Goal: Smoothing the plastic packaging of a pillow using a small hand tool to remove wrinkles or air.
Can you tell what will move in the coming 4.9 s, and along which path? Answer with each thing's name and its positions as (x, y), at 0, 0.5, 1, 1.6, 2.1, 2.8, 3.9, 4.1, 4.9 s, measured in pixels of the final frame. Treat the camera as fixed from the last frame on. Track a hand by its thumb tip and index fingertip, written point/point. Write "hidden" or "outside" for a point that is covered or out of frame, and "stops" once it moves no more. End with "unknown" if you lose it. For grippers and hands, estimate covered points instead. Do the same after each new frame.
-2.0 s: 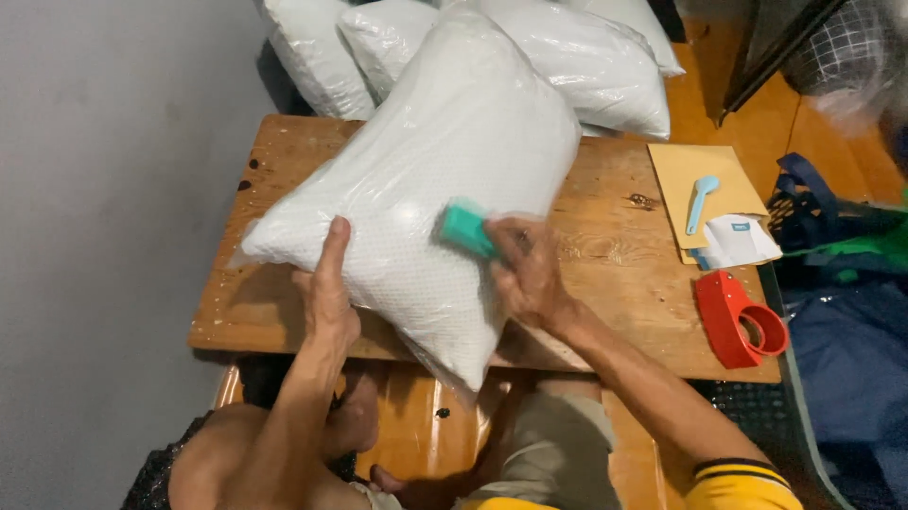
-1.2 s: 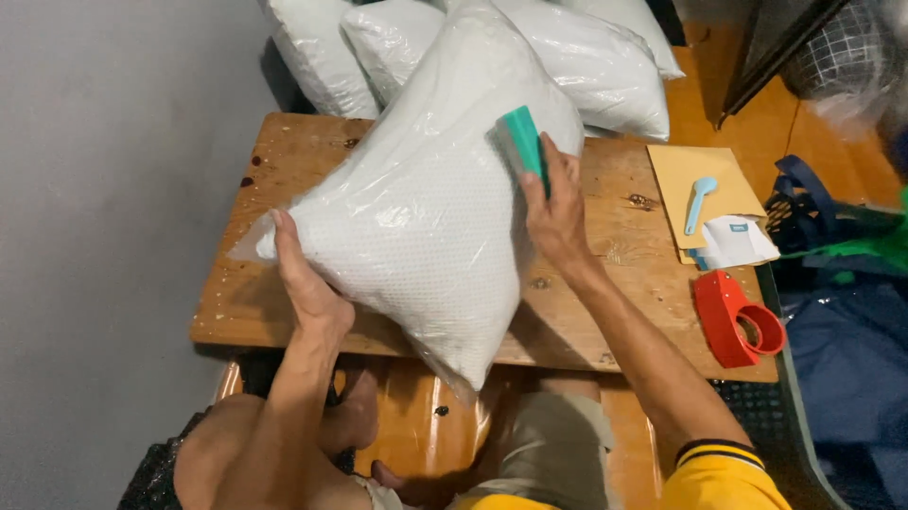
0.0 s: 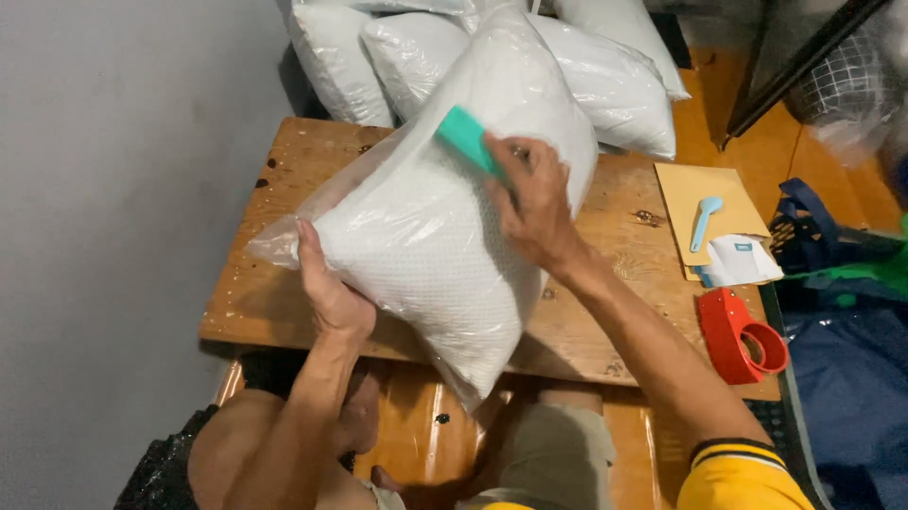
white pillow in clear plastic: (454, 205) (455, 210) (465, 211) (468, 188) (460, 190) (462, 208) (473, 213) (482, 218) (474, 209)
teal hand brush: (471, 140) (476, 95) (440, 102) (325, 264) (432, 341) (491, 423) (511, 41) (412, 176) (508, 83)
left hand: (301, 225)/(335, 193) (302, 237)/(330, 208) (307, 249)/(330, 223) (260, 262)/(263, 218) (221, 265)/(327, 178) (360, 226)/(340, 183) (448, 250)/(379, 204) (462, 267)/(342, 212) (466, 279)/(370, 200)
right hand: (490, 196)/(480, 155) (472, 139)/(464, 102) (449, 130)/(441, 104) (369, 263)/(338, 229) (450, 356)/(435, 350) (511, 427)/(497, 420) (535, 83)/(514, 58) (444, 187)/(428, 172) (529, 118)/(511, 83)

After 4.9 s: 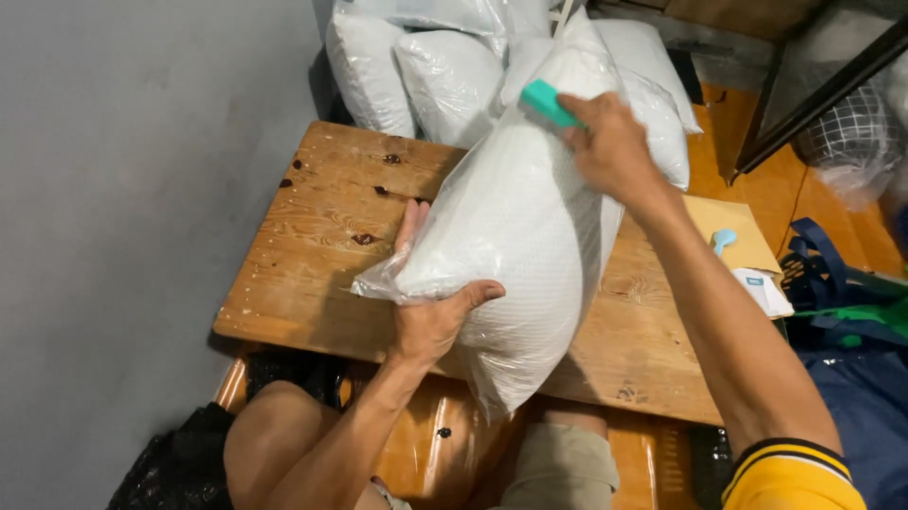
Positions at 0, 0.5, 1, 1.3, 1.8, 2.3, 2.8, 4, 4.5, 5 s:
white pillow in clear plastic: (514, 224) (510, 221) (495, 209) (484, 214) (465, 219) (476, 202) (470, 208) (477, 216) (511, 215) (510, 213)
teal hand brush: (549, 105) (577, 89) (464, 319) (547, 157) (554, 157) (429, 392) (490, 280) (474, 405) (633, 296) (524, 325)
left hand: (501, 292)/(411, 207) (360, 282)/(385, 207) (364, 234)/(351, 212) (396, 220)/(352, 208) (360, 220)/(302, 251) (369, 220)/(333, 178) (464, 245)/(454, 211) (372, 195)/(336, 182) (499, 288)/(458, 293) (495, 274)/(463, 298)
right hand: (566, 140)/(551, 105) (580, 139)/(581, 92) (498, 323)/(476, 301) (550, 191)/(553, 156) (545, 200)/(553, 164) (470, 389)/(431, 374) (513, 301)/(502, 276) (484, 429)/(481, 389) (607, 318)/(640, 300) (515, 363)/(530, 329)

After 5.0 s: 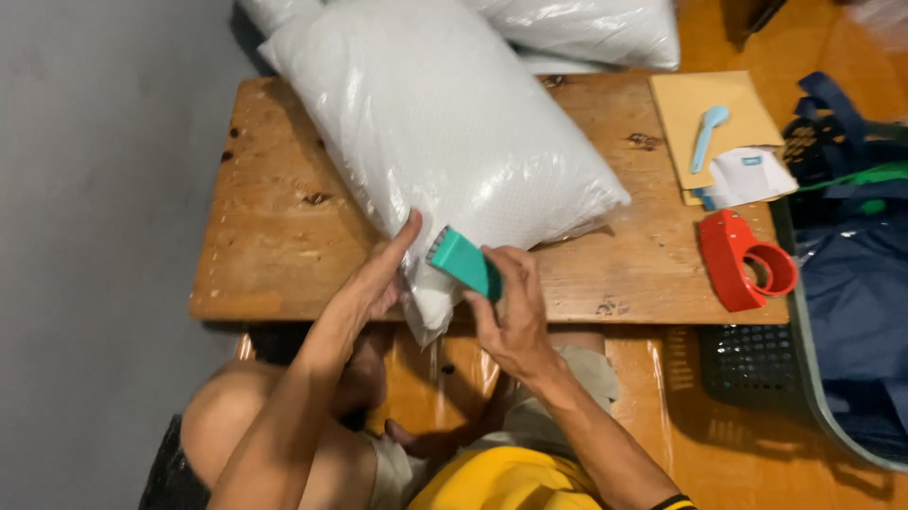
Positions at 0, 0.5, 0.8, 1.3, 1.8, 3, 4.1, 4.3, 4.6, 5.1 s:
white pillow in clear plastic: (437, 142) (433, 151) (434, 147) (417, 158) (416, 149) (399, 186) (396, 199) (392, 198) (372, 207) (369, 203)
teal hand brush: (464, 262) (649, 192) (503, 257) (573, 231) (473, 265) (440, 439) (442, 107) (357, 243) (383, 71) (342, 59)
left hand: (423, 213)/(415, 243) (438, 237)/(426, 264) (438, 227)/(421, 256) (378, 232)/(349, 242) (376, 199)/(284, 177) (315, 185)/(255, 201) (308, 289)/(220, 300) (313, 298)/(296, 290) (328, 287)/(287, 290) (336, 280)/(284, 284)
right hand: (461, 302)/(469, 264) (608, 215)/(656, 208) (500, 274)/(523, 248) (565, 258)/(586, 226) (467, 296)/(483, 255) (457, 436)/(432, 417) (451, 143)/(439, 103) (394, 252)/(358, 221) (407, 108)/(382, 80) (381, 79)/(344, 67)

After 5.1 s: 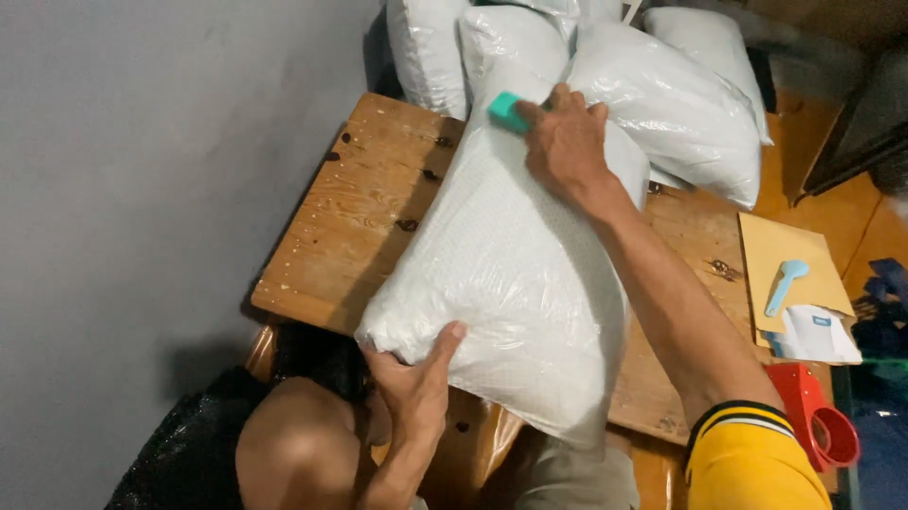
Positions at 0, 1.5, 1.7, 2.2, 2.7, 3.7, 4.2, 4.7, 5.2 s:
white pillow in clear plastic: (508, 258) (517, 254) (514, 250) (517, 255) (526, 250) (512, 248) (528, 237) stops
teal hand brush: (512, 113) (561, 323) (650, 191) (662, 199) (579, 439) (680, 330) (602, 300) (678, 311) (702, 363)
left hand: (458, 325)/(390, 307) (432, 299)/(384, 307) (467, 319)/(406, 317) (474, 308)/(412, 313) (466, 305)/(416, 321) (467, 358)/(408, 361) (511, 354)/(503, 298) (518, 363)/(500, 300) (526, 370)/(496, 296)
right hand: (542, 143)/(509, 121) (585, 340)/(561, 299) (635, 224)/(651, 193) (643, 240)/(655, 205) (590, 457)/(575, 409) (679, 355)/(696, 333) (583, 337)/(605, 299) (669, 337)/(675, 309) (667, 376)/(709, 359)

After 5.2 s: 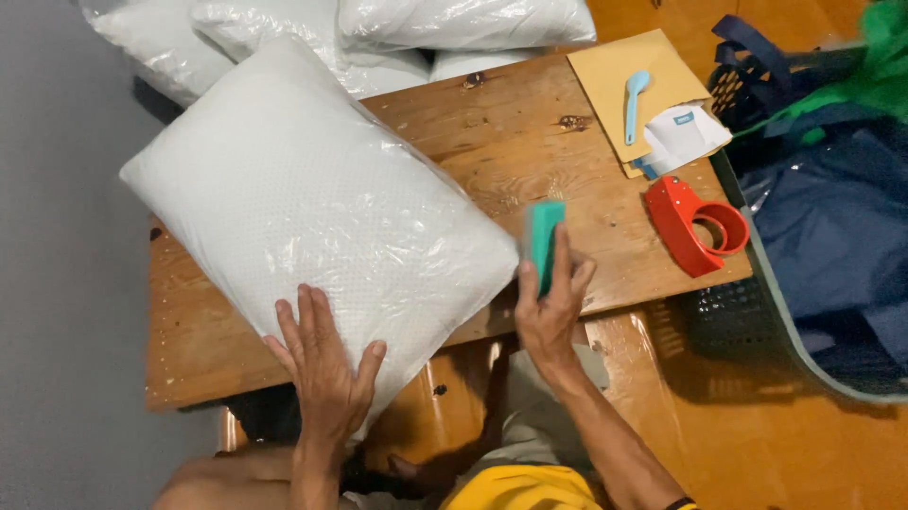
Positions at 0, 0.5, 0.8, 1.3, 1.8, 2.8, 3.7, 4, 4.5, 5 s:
white pillow in clear plastic: (315, 220) (315, 217) (308, 218) (316, 219) (321, 209) (308, 209) (297, 211) (299, 211) (309, 206) (312, 205)
teal hand brush: (542, 241) (560, 240) (501, 238) (529, 251) (463, 331) (368, 421) (385, 373) (392, 356) (469, 329) (424, 374)
left hand: (380, 342)/(314, 292) (374, 346)/(309, 298) (380, 346)/(317, 297) (376, 344)/(311, 297) (396, 309)/(331, 268) (343, 255)/(371, 242) (349, 233)/(384, 227) (352, 229)/(388, 222) (413, 280)/(389, 218) (419, 264)/(397, 205)
right hand: (518, 270)/(547, 233) (532, 267)/(577, 229) (506, 260)/(513, 215) (537, 261)/(533, 235) (473, 338)/(479, 303) (411, 405)/(370, 372) (358, 430)/(362, 416) (440, 380)/(378, 359) (481, 358)/(465, 322) (451, 369)/(441, 334)

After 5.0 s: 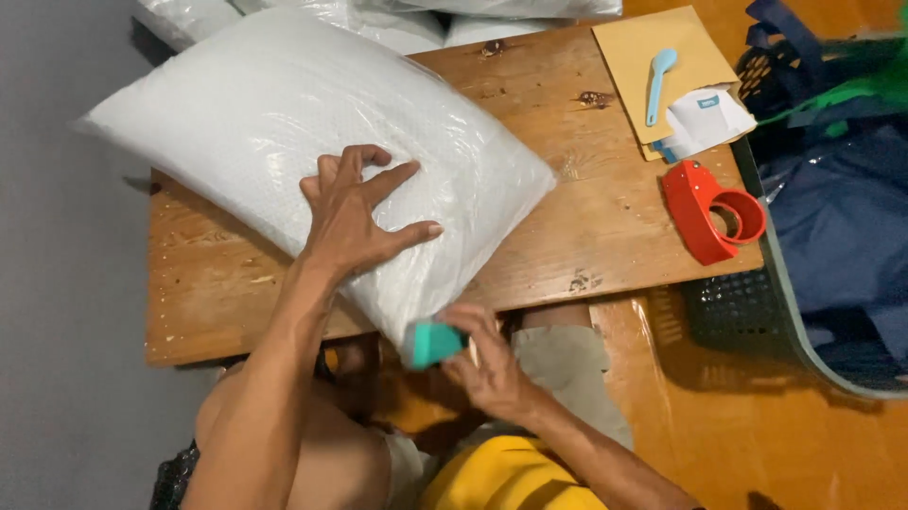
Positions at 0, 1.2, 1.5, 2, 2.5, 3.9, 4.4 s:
white pillow in clear plastic: (329, 163) (323, 157) (310, 160) (314, 158) (325, 175) (332, 161) (336, 161)
teal hand brush: (434, 343) (379, 416) (339, 312) (439, 194) (544, 157) (532, 200) (586, 188)
left hand: (437, 231)/(416, 168) (443, 204)/(426, 151) (379, 136)/(420, 159) (383, 164)/(413, 163) (420, 261)/(392, 190) (424, 250)/(386, 191) (323, 175)/(271, 110)
right hand: (461, 339)/(454, 304) (416, 409)/(404, 390) (365, 349)/(368, 333) (450, 235)/(433, 196) (556, 172)/(552, 150) (512, 229)/(539, 189) (580, 227)/(579, 182)

